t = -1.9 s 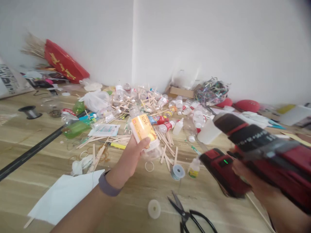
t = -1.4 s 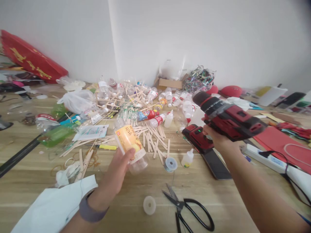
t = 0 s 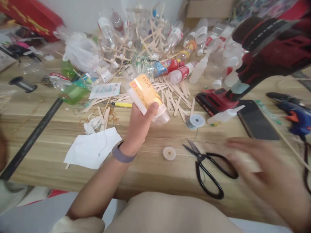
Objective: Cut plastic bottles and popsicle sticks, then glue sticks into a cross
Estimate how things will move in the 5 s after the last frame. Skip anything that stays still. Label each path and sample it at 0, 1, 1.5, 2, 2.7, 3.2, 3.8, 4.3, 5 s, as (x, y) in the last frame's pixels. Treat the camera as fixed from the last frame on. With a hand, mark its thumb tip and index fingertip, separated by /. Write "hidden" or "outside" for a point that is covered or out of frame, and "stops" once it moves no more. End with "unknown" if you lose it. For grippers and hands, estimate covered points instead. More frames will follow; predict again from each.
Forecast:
clear plastic bottle with orange label: (146, 97) (151, 116) (146, 118) (139, 115) (139, 113) (139, 115) (134, 118) stops
black scissors: (204, 161) (204, 161) (204, 161) (204, 161) (204, 161) (204, 161) (204, 161) (204, 161) (220, 143)
wooden popsicle stick: hidden hidden hidden hidden hidden (169, 156) (172, 145) (175, 154) (176, 155)
left hand: (158, 100)/(155, 98) (162, 128)/(155, 114) (145, 114)/(151, 114) (143, 117)/(138, 113) (140, 120)/(130, 107) (140, 123)/(135, 109) (157, 132)/(162, 126) (165, 156)/(167, 157) (166, 156)/(167, 156)
right hand: (220, 164)/(214, 152) (193, 149)/(186, 143) (192, 121)/(189, 120) (176, 107)/(178, 102) (177, 104)/(178, 108) (180, 156)/(182, 162) (179, 151)/(179, 157) (178, 149)/(182, 154) (227, 145)/(216, 138)

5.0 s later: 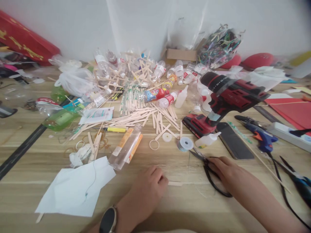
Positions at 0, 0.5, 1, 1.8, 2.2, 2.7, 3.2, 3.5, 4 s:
black scissors: (209, 166) (214, 167) (204, 178) (163, 175) (187, 161) (189, 158) (179, 168) (175, 169) (171, 168)
wooden popsicle stick: (171, 183) (172, 182) hidden hidden (171, 179) (175, 173) (167, 173) stops
left hand: (161, 186)/(162, 186) (162, 184)/(163, 185) (183, 200)/(181, 185) (166, 181)/(179, 191) (159, 190)/(158, 189) (165, 179)/(164, 178) (154, 183)/(158, 173) (154, 184)/(160, 172) (155, 187)/(159, 180)
right hand: (215, 166)/(205, 159) (225, 168)/(217, 160) (201, 180)/(204, 158) (182, 165)/(170, 153) (181, 163)/(180, 165) (183, 160)/(182, 163) (182, 171)/(186, 172) (182, 174)/(186, 174) (182, 170)/(183, 169)

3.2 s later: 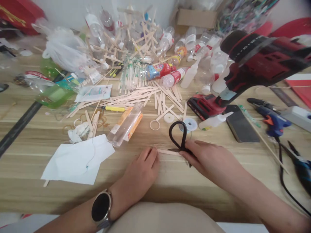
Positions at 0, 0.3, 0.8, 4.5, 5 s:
black scissors: (182, 146) (178, 148) (175, 146) (167, 149) (162, 153)
left hand: (153, 160)/(158, 152) (153, 161)/(160, 151) (155, 163)/(158, 158) (165, 198)/(169, 195) (165, 198)/(169, 194)
right hand: (183, 151)/(186, 152) (182, 153)/(187, 154) (183, 150)/(184, 150) (167, 151)/(165, 144) (166, 151)/(165, 145)

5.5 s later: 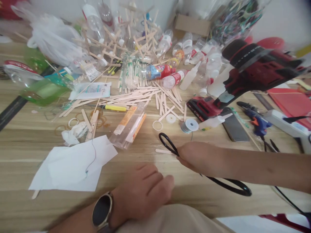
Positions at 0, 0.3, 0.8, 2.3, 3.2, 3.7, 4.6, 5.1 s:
black scissors: (176, 152) (178, 160) (193, 136) (196, 151) (186, 152) (183, 152) (186, 154) (187, 155)
wooden popsicle stick: (166, 152) (166, 152) (160, 145) (159, 136) (164, 135) (166, 138) (169, 144) (173, 142)
left hand: (168, 183)/(172, 181) (153, 150)/(157, 145) (159, 155)/(156, 157) (156, 145)/(158, 149) (166, 144)/(168, 148) (165, 147)/(167, 150) (166, 153)/(170, 147) (166, 154)/(172, 150)
right hand: (177, 148)/(182, 151) (198, 155)/(188, 157) (185, 139)/(187, 145) (187, 147)/(193, 161) (176, 150)/(187, 164) (176, 150)/(180, 163) (178, 152)/(181, 167) (181, 154)/(180, 163)

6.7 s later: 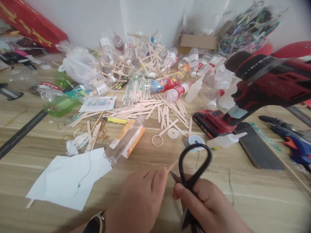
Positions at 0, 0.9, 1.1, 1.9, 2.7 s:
black scissors: (188, 184) (190, 189) (189, 187) (199, 190) (201, 194)
wooden popsicle stick: (171, 168) (173, 164) (173, 169) (182, 169) (180, 172)
left hand: (155, 180)/(166, 172) (155, 179)/(167, 173) (158, 182)/(167, 175) (165, 185)/(176, 174) (170, 174)/(164, 194)
right hand: (175, 182)/(175, 199) (177, 182)/(177, 194) (174, 183)/(179, 204) (178, 187)/(179, 197) (180, 190)/(186, 204)

